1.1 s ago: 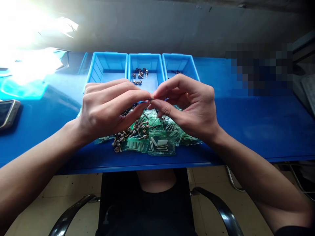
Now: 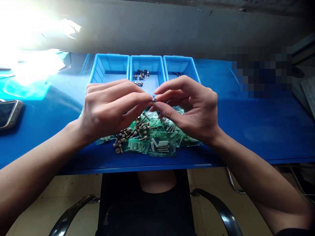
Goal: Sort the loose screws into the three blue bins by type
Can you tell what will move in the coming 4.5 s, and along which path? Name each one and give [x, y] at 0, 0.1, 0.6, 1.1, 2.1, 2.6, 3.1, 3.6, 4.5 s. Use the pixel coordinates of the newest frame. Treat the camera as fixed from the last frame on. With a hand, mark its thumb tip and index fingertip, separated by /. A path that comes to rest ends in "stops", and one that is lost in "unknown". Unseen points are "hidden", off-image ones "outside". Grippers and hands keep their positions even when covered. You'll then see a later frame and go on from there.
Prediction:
short silver screw with wide head: [154, 99] [153, 101] [143, 63] hidden hidden hidden hidden hidden hidden
short silver screw with wide head: hidden hidden hidden hidden hidden hidden [153, 96] [153, 96] [152, 67]
left hand: [149, 106]/[150, 101] [149, 106]/[151, 102] [138, 86]/[135, 89] [136, 90]/[136, 92] [139, 90]/[135, 91] [135, 90]/[134, 92] [151, 104]/[153, 96] [147, 104]/[147, 100] [135, 87]/[134, 90]
right hand: [154, 106]/[155, 99] [154, 107]/[153, 99] [159, 99]/[158, 58] [147, 126]/[141, 124] [129, 177]/[132, 170] [152, 117]/[141, 118] [156, 100]/[155, 99] [159, 102]/[155, 98] [164, 93]/[158, 67]

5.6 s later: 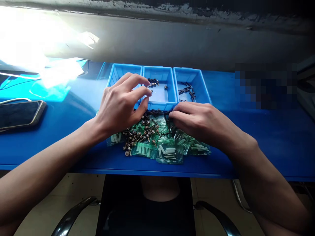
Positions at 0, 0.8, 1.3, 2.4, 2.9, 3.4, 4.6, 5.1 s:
long black screw: hidden [167, 106] [165, 112] [166, 106] [196, 80] hidden hidden hidden
left hand: [147, 98]/[150, 98] [158, 111]/[165, 106] [160, 114]/[165, 108] [156, 107]/[157, 106] [151, 102]/[165, 95] [146, 96]/[156, 92] [162, 113]/[163, 111] [159, 110]/[161, 109]
right hand: [177, 115]/[173, 121] [170, 109]/[164, 112] [162, 116]/[166, 119] [170, 110]/[176, 105] [203, 77]/[203, 71] [168, 120]/[159, 119] [166, 116]/[169, 113] [170, 115]/[171, 113]

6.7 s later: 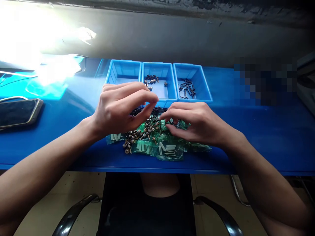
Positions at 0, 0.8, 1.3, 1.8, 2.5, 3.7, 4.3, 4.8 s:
long black screw: hidden [168, 104] [166, 112] [164, 109] [164, 105] [201, 69] hidden hidden
left hand: [152, 101]/[155, 103] [162, 109]/[164, 105] [161, 111]/[163, 105] [156, 111]/[159, 108] [154, 107]/[156, 105] [149, 100]/[154, 98] [148, 97]/[149, 93] [147, 94]/[147, 92]
right hand: [169, 122]/[161, 121] [170, 107]/[169, 105] [169, 110]/[167, 111] [170, 110]/[170, 111] [174, 107]/[174, 109] [206, 76]/[202, 73] [158, 127]/[151, 125] [164, 118]/[161, 124]

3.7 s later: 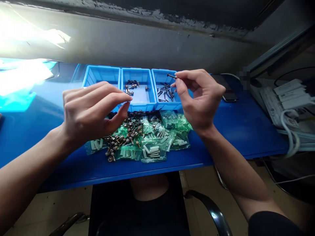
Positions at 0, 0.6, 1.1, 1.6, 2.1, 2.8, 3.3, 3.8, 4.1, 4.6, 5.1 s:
long black screw: hidden hidden hidden hidden [144, 114] [143, 111] [144, 110] [145, 106] [169, 81] hidden hidden
left hand: [128, 105]/[132, 103] [128, 103]/[131, 98] [127, 99]/[127, 97] [131, 103]/[132, 104] [145, 118]/[145, 116] [140, 113]/[142, 111] [137, 113]/[139, 111] [136, 106]/[136, 109] [130, 101]/[132, 106] [132, 106]/[134, 108] [128, 102]/[129, 104]
right hand: [177, 82]/[173, 80] [140, 130]/[134, 129] [145, 122]/[143, 128] [147, 116]/[139, 121] [148, 118]/[146, 113] [145, 116]/[145, 112] [151, 112]/[151, 114] [155, 105]/[153, 108] [172, 85]/[172, 79] [142, 125]/[135, 124] [146, 116]/[144, 118]

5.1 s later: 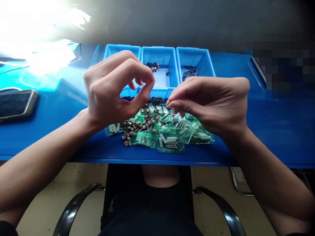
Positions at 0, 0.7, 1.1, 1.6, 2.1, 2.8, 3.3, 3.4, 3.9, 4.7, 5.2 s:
short silver screw with wide head: [168, 107] [154, 78] hidden hidden hidden hidden hidden hidden hidden hidden hidden
left hand: [149, 83]/[150, 85] [147, 79]/[149, 79] [152, 85]/[151, 84] [159, 96]/[161, 93] [162, 102]/[160, 90] [153, 89]/[148, 96] [154, 90]/[148, 99] [153, 89]/[148, 99] [162, 100]/[158, 97] [162, 99]/[158, 96] [162, 102]/[159, 97]
right hand: [169, 101]/[166, 102] [170, 103]/[157, 102] [169, 101]/[159, 105] [174, 94]/[167, 96] [169, 99]/[172, 91] [208, 57]/[211, 43] [165, 110]/[160, 112] [165, 109]/[159, 110] [171, 100]/[169, 102] [171, 100]/[174, 96] [171, 100]/[173, 93]

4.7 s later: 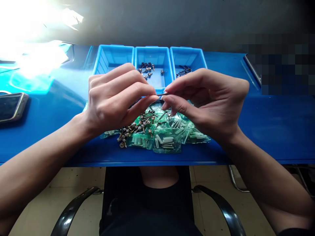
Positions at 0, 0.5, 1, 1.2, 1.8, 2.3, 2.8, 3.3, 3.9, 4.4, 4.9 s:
long black screw: [161, 94] [161, 94] [182, 66] hidden hidden hidden hidden hidden hidden hidden hidden
long black screw: hidden hidden hidden hidden hidden [161, 94] [160, 94] [159, 93] [195, 55] hidden hidden
left hand: [156, 100]/[152, 96] [156, 103]/[153, 97] [149, 93]/[148, 94] [148, 92]/[147, 94] [147, 91]/[150, 91] [155, 103]/[155, 94] [155, 101]/[154, 95] [152, 100]/[154, 95] [148, 94]/[150, 92] [142, 81]/[142, 81] [144, 83]/[141, 88]
right hand: [165, 100]/[166, 97] [165, 101]/[166, 93] [185, 74]/[193, 67] [193, 62]/[206, 44] [163, 108]/[159, 115] [168, 96]/[160, 89] [168, 92]/[159, 92] [166, 95]/[165, 91] [196, 60]/[200, 64] [161, 107]/[150, 103] [158, 111]/[152, 117]

